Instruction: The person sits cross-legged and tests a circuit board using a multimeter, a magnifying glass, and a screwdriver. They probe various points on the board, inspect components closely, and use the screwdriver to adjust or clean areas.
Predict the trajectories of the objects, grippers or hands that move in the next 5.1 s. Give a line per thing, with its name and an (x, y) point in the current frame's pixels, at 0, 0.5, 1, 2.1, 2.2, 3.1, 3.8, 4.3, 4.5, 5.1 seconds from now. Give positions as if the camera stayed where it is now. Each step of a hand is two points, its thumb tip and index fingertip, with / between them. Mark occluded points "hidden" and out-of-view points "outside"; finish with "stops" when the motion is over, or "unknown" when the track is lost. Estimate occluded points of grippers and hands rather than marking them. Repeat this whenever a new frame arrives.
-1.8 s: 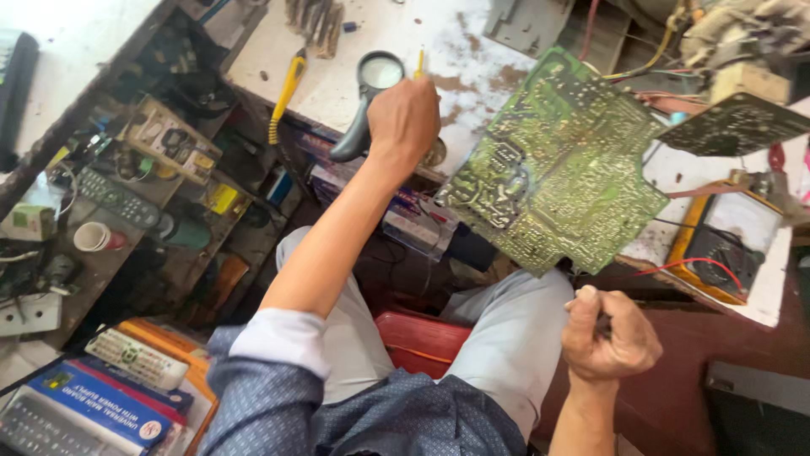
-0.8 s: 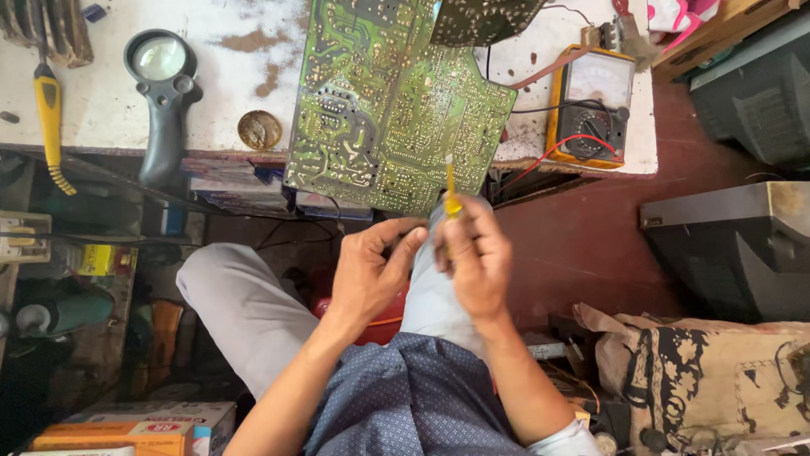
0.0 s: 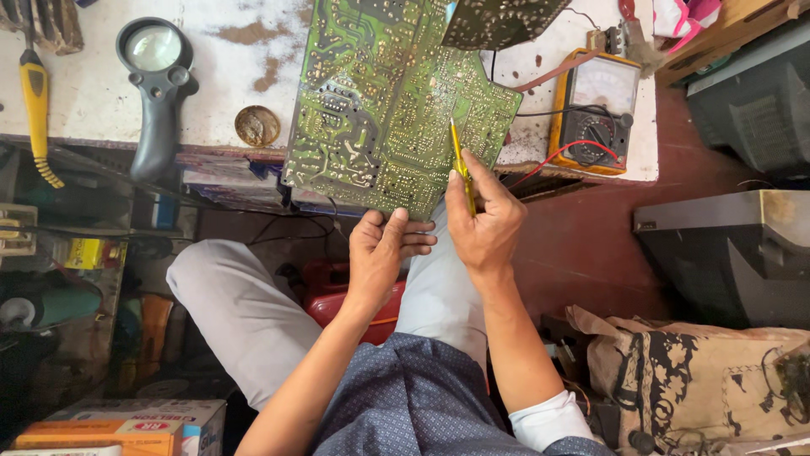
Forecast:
small yellow screwdriver: (461, 165) (447, 183) (456, 185) (454, 179) (457, 180) (466, 148) (459, 159) (449, 185) (445, 184) (478, 152)
right hand: (456, 174)/(467, 149) (439, 196)/(452, 171) (451, 200)/(460, 178) (449, 193)/(460, 172) (452, 191)/(464, 171) (458, 163)/(465, 141) (452, 172)/(460, 152) (442, 200)/(447, 180) (439, 199)/(445, 182) (471, 163)/(484, 141)

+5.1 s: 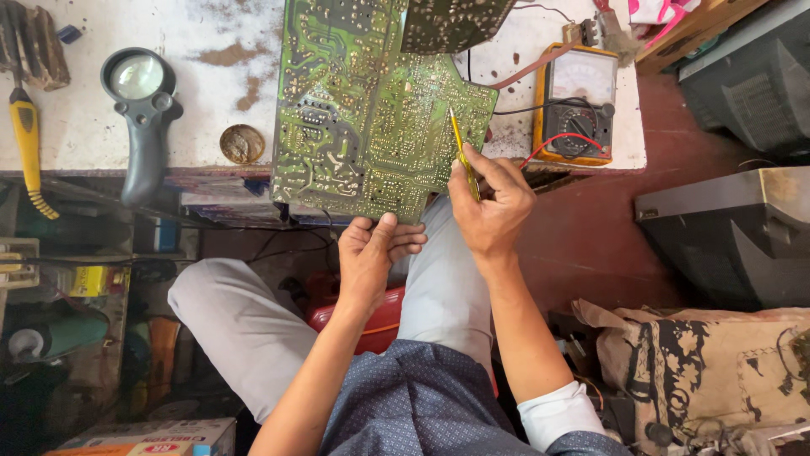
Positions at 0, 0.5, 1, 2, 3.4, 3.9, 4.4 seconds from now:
small yellow screwdriver: (463, 153) (454, 156) (459, 175) (450, 186) (445, 199) (456, 187) (453, 173)
right hand: (457, 164)/(468, 141) (447, 175)/(452, 153) (456, 188)/(464, 167) (446, 198)/(455, 181) (439, 213)/(446, 195) (454, 198)/(460, 182) (447, 186)/(457, 169)

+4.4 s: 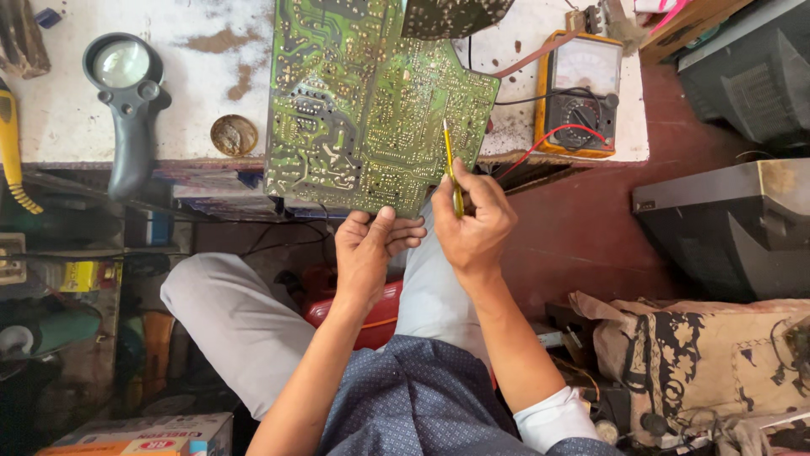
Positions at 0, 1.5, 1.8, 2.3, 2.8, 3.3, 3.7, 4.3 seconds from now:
small yellow screwdriver: (452, 166) (451, 151) (445, 177) (455, 176) (441, 182) (448, 177) (207, 60) (206, 52)
yellow-handled soldering iron: (6, 115) (6, 115) (6, 115) (6, 115) (6, 115) (6, 115) (6, 115) (24, 111)
left hand: (386, 207)/(398, 215) (386, 206)/(395, 214) (386, 205)/(392, 215) (386, 206)/(394, 216) (387, 206)/(395, 213) (399, 205)/(408, 211) (418, 201)/(429, 197) (229, 262)/(241, 259)
right hand: (446, 179)/(456, 162) (443, 169)/(448, 152) (436, 192)/(441, 173) (453, 187)/(458, 172) (429, 196)/(437, 183) (447, 183)/(458, 163) (222, 64)/(209, 45) (101, 164)/(59, 132)

